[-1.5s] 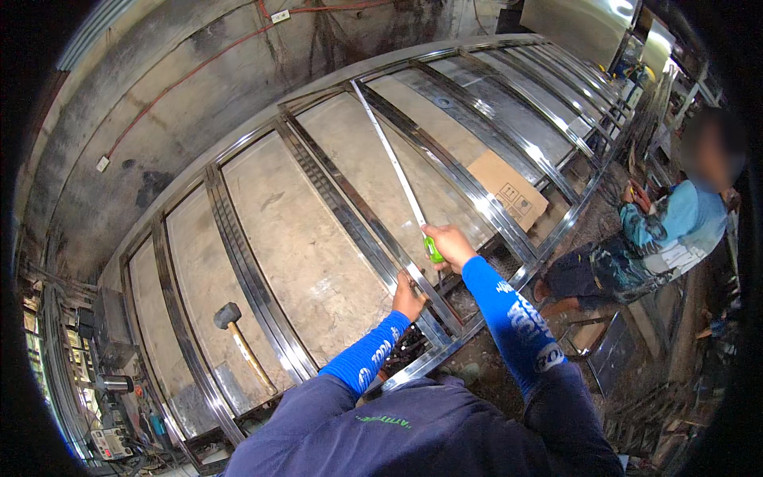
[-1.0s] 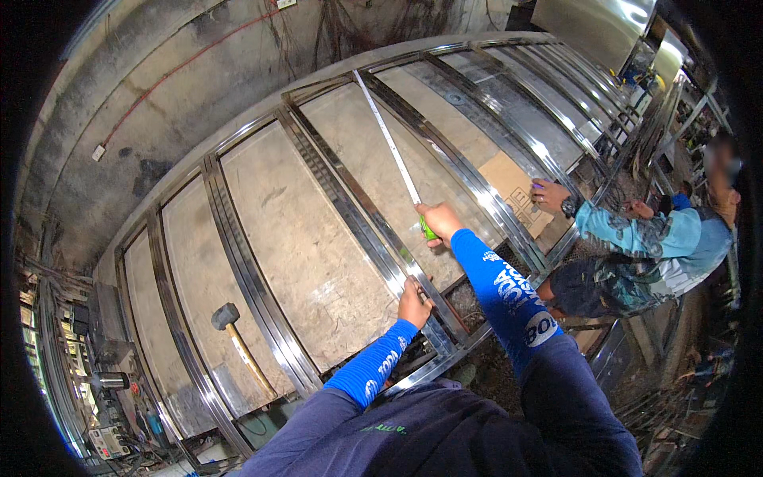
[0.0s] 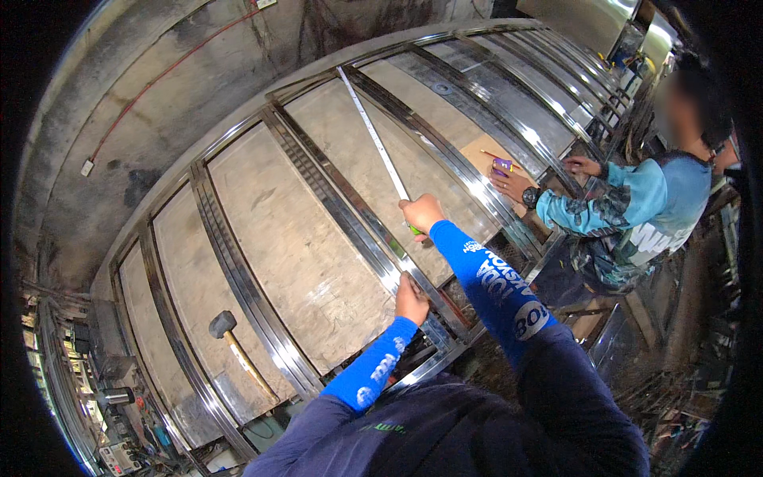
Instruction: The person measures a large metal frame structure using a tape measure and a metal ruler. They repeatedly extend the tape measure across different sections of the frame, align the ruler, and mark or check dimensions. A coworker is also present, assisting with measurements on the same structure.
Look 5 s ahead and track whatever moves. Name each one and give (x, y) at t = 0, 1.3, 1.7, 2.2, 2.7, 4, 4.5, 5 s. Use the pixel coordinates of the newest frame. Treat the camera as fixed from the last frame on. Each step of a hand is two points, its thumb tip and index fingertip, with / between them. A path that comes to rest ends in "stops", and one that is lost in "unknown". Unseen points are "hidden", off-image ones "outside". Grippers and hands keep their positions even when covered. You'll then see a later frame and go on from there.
green tape measure: (414, 224) (455, 256) (503, 343) hidden hidden (288, 301) (86, 313) (91, 348)
left hand: (417, 295)/(410, 273) (415, 268)/(404, 253) (406, 263)/(396, 251) (401, 237)/(384, 226) (409, 225)/(399, 209) (286, 321)/(289, 301) (83, 303)/(86, 301) (78, 337)/(84, 338)
right hand: (401, 201)/(411, 215) (442, 254)/(460, 235) (494, 341)/(512, 326) (494, 436)/(490, 440) (481, 427)/(477, 430) outside outside outside

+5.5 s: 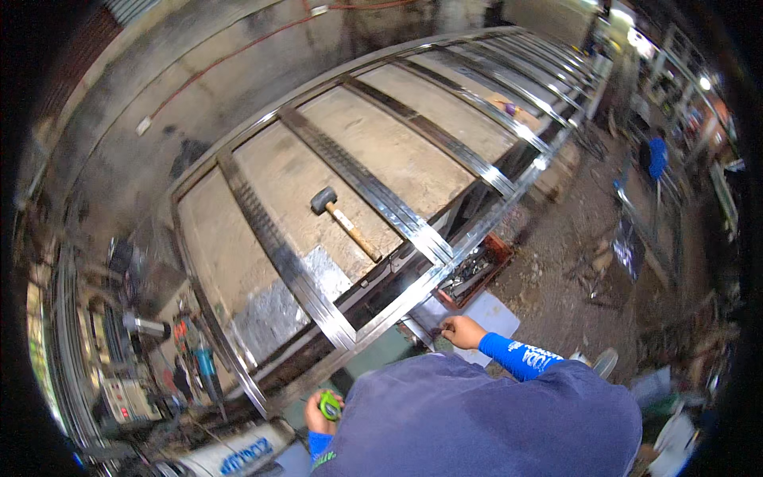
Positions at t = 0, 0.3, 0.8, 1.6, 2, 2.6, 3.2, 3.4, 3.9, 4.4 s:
green tape measure: (329, 407) (324, 359) (341, 404) (363, 453) (283, 436) (286, 432) (296, 430) stops
left hand: (310, 388)/(325, 387) (317, 357)/(325, 354) (437, 468)/(436, 471) (345, 444)/(346, 442) (269, 416)/(272, 417) (281, 416)/(285, 417) (283, 416)/(291, 417) stops
right hand: (440, 335)/(440, 329) (405, 316)/(395, 301) (417, 317)/(390, 306) (407, 320)/(405, 299) (392, 281)/(405, 279) (406, 281)/(413, 279) (410, 282)/(417, 280) stops

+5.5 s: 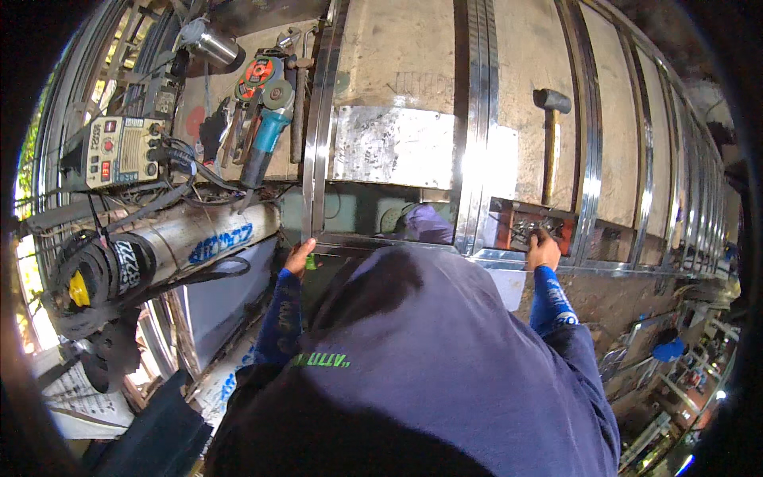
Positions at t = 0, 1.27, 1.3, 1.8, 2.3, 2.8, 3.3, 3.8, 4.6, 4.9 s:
left hand: (311, 239)/(314, 238) (310, 242)/(318, 243) (310, 242)/(318, 242) (307, 238)/(318, 239) (307, 238)/(316, 239) (304, 237)/(314, 239) (304, 236)/(316, 240) (297, 237)/(309, 235) (292, 231)/(305, 229) (290, 229)/(300, 228)

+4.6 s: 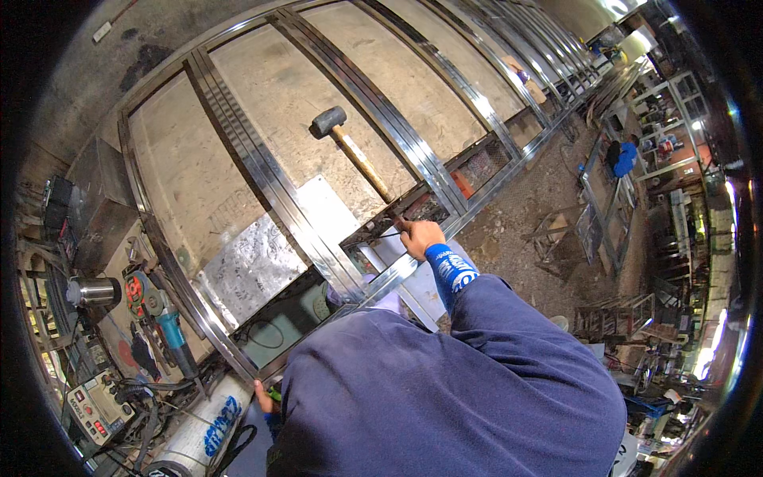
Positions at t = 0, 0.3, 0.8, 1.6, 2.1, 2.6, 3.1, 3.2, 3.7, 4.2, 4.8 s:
green tape measure: (274, 395) (273, 394) (274, 393) (275, 393) (272, 393) (271, 395) (270, 394) (270, 393) (285, 389) (291, 383) hidden
left hand: (252, 381)/(262, 371) (251, 381)/(259, 373) (253, 380)/(268, 372) (251, 380)/(260, 371) (254, 380)/(264, 371) (254, 381)/(265, 373) (254, 380)/(266, 373) (256, 380)/(269, 374) (270, 374)/(278, 368) (276, 371)/(282, 365) (304, 386)/(298, 380)
right hand: (404, 234)/(408, 232) (403, 234)/(407, 232) (403, 235)/(408, 233) (404, 234)/(408, 232) (405, 235)/(405, 229) (405, 235)/(406, 230) (405, 235)/(406, 230) (405, 234)/(405, 229) (413, 229)/(416, 222) (415, 227)/(419, 220) (457, 260)/(460, 252)

